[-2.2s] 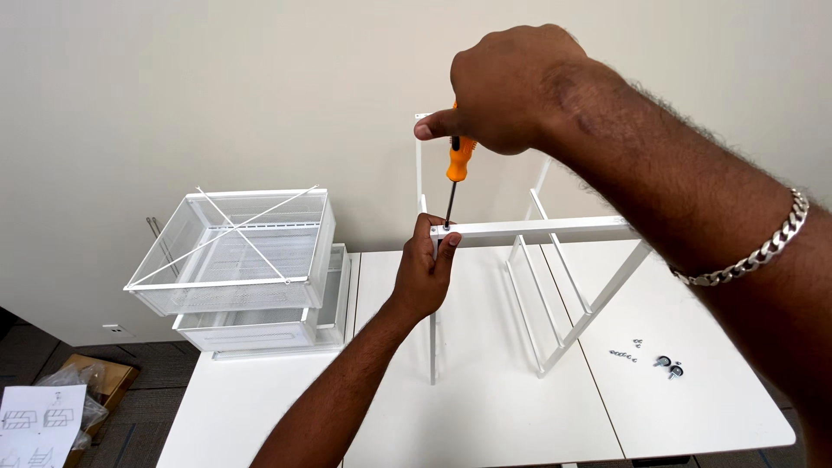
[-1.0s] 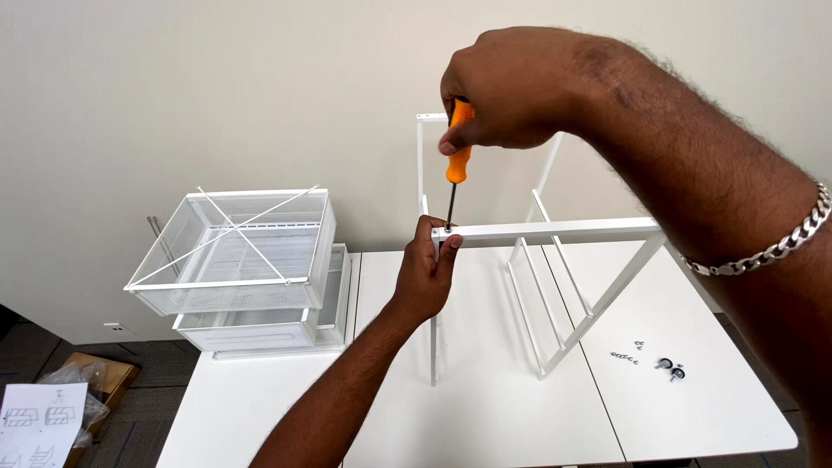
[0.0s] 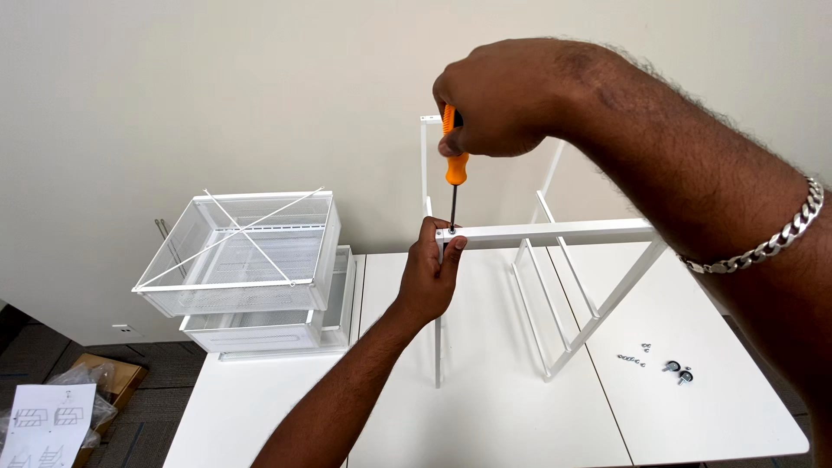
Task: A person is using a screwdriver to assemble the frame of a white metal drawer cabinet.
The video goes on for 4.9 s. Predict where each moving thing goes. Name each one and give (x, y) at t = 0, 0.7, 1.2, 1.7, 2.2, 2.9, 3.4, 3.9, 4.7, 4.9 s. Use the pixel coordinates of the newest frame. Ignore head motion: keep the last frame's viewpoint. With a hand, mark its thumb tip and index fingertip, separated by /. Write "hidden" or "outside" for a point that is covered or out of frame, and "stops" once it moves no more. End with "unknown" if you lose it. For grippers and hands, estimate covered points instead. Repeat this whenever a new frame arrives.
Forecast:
right hand: (445, 146)/(471, 120) (439, 148)/(480, 134) (437, 149)/(486, 136) (442, 147)/(467, 125) (432, 145)/(485, 131) (469, 144)/(470, 123) (438, 146)/(467, 130) (462, 147)/(485, 130) (443, 140)/(488, 125) (455, 148)/(477, 135)

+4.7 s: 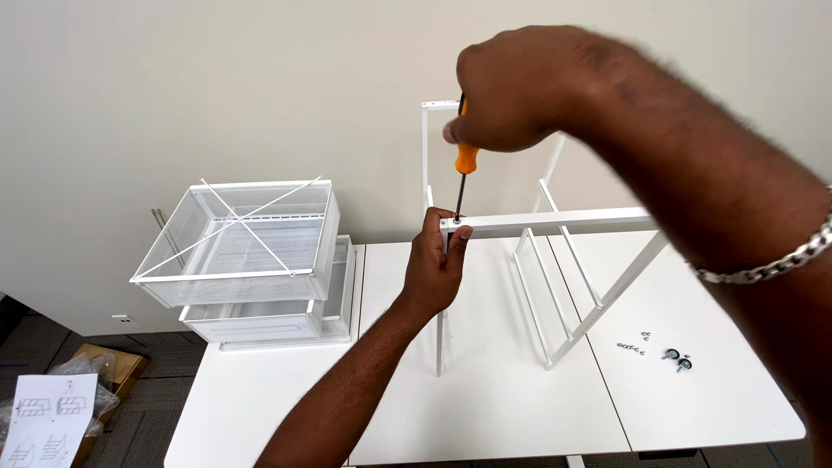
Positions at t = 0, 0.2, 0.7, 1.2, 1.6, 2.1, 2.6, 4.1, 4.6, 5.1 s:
orange-handled screwdriver: (467, 156) (465, 153) (466, 153) (462, 144) (457, 144) (460, 153) (454, 152) stops
right hand: (448, 126)/(494, 111) (460, 134)/(483, 121) (443, 128)/(506, 123) (430, 118)/(438, 119) (436, 73)/(394, 45) (430, 69)/(456, 101) (425, 62)/(448, 101) (437, 61)/(452, 101) (445, 64)/(445, 109) (446, 68)/(438, 77)

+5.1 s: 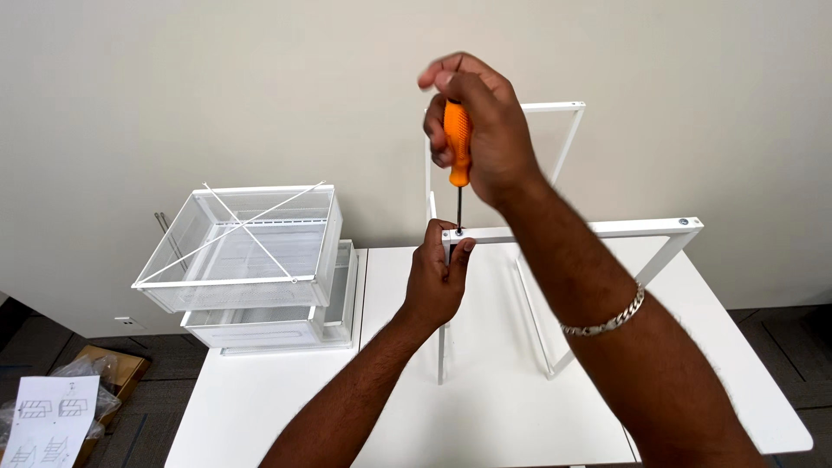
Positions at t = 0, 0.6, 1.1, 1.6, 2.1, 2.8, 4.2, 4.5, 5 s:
orange-handled screwdriver: (459, 162) (466, 159) (464, 164) (462, 159) (458, 165) hidden (692, 320) (665, 284) (603, 169)
left hand: (468, 242)/(459, 242) (469, 240)/(460, 244) (466, 239)/(457, 245) (467, 241)/(457, 243) (468, 241)/(459, 247) (463, 241)/(459, 243) (445, 333)/(413, 311) (497, 401)/(497, 396) (637, 325)/(614, 303)
right hand: (453, 82)/(444, 90) (445, 72)/(470, 109) (454, 67)/(463, 112) (467, 76)/(449, 98) (438, 88)/(454, 128) (483, 87)/(466, 126) (683, 269)/(683, 281) (658, 251)/(645, 245) (596, 118)/(582, 115)

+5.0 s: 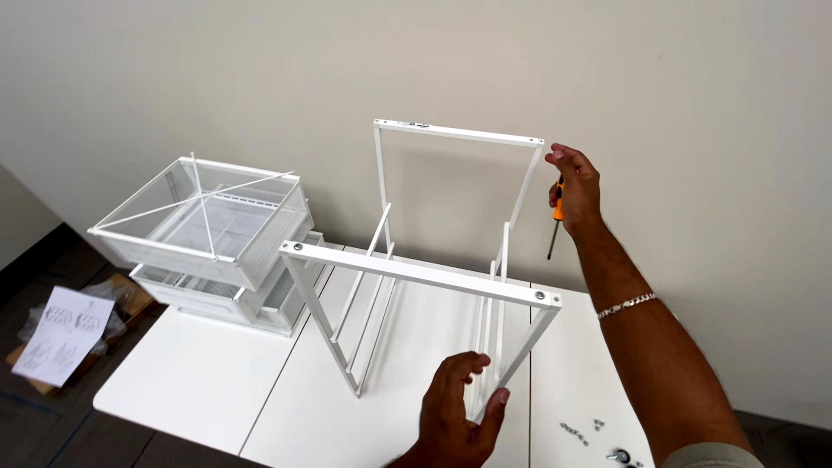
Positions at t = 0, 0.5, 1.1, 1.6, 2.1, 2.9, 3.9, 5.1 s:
orange-handled screwdriver: (558, 213) (553, 201) (609, 256) (559, 390) (504, 448) (564, 274) (585, 324) outside
white metal cabinet frame: (432, 273) (434, 289) (449, 278) (413, 293) (397, 300) (395, 309) (438, 288) (431, 295)
small silver screw: (298, 246) (288, 283) (287, 207) (326, 131) (328, 124) (355, 126) (458, 122) hidden
left hand: (501, 393)/(485, 361) (545, 388)/(529, 353) (436, 379)/(445, 358) (293, 282)/(316, 282) (285, 256)/(305, 265) (453, 433)/(440, 388) (391, 341)/(396, 330) (410, 387)/(382, 354)
right hand: (557, 155)/(549, 149) (537, 144)/(535, 152) (598, 196)/(591, 209) (568, 323)/(569, 328) (530, 380)/(526, 394) (578, 209)/(562, 204) (578, 229)/(568, 241) (697, 422)/(678, 424)

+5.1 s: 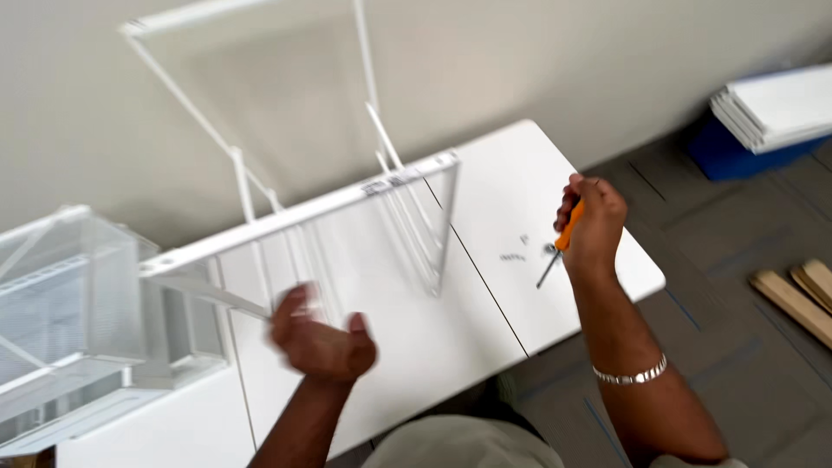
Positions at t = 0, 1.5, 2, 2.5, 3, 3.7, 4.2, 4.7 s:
orange-handled screwdriver: (563, 241) (606, 277) (577, 248) (515, 306) (387, 360) (28, 184) (17, 177) (19, 184)
small silver screw: hidden (548, 228) (530, 255) (443, 331) (336, 390) (155, 242) (169, 253) (174, 250)
left hand: (358, 314)/(311, 306) (543, 229)/(547, 229) (525, 254)/(528, 254) (436, 332)/(437, 331) (330, 395)/(331, 389) (151, 251)/(147, 238) (161, 252)/(156, 231) (175, 257)/(161, 221)
right hand: (577, 181)/(567, 192) (627, 271)/(621, 277) (609, 236)/(598, 234) (546, 300)/(553, 277) (403, 364)/(412, 316) outside outside outside

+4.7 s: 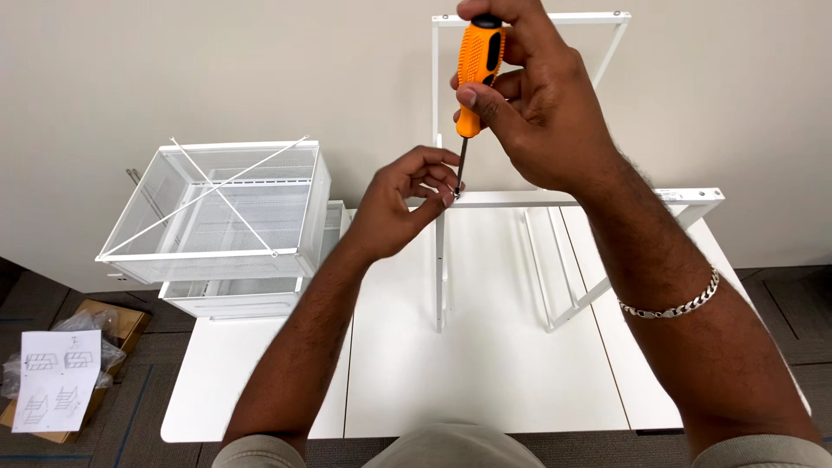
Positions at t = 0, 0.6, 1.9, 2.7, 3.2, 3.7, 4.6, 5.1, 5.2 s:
orange-handled screwdriver: (472, 104) (467, 119) (468, 124) (467, 116) (464, 119) (483, 126) stops
left hand: (454, 199)/(460, 168) (493, 199)/(473, 200) (485, 194)/(466, 196) stops
right hand: (460, 87)/(464, 19) (481, 93)/(467, 69) (442, 92)/(501, 72) (426, 93)/(500, 62) (459, 82)/(486, 57) (488, 105)/(518, 90) (455, 102)/(537, 97) (456, 95)/(531, 92) (463, 102)/(526, 82)

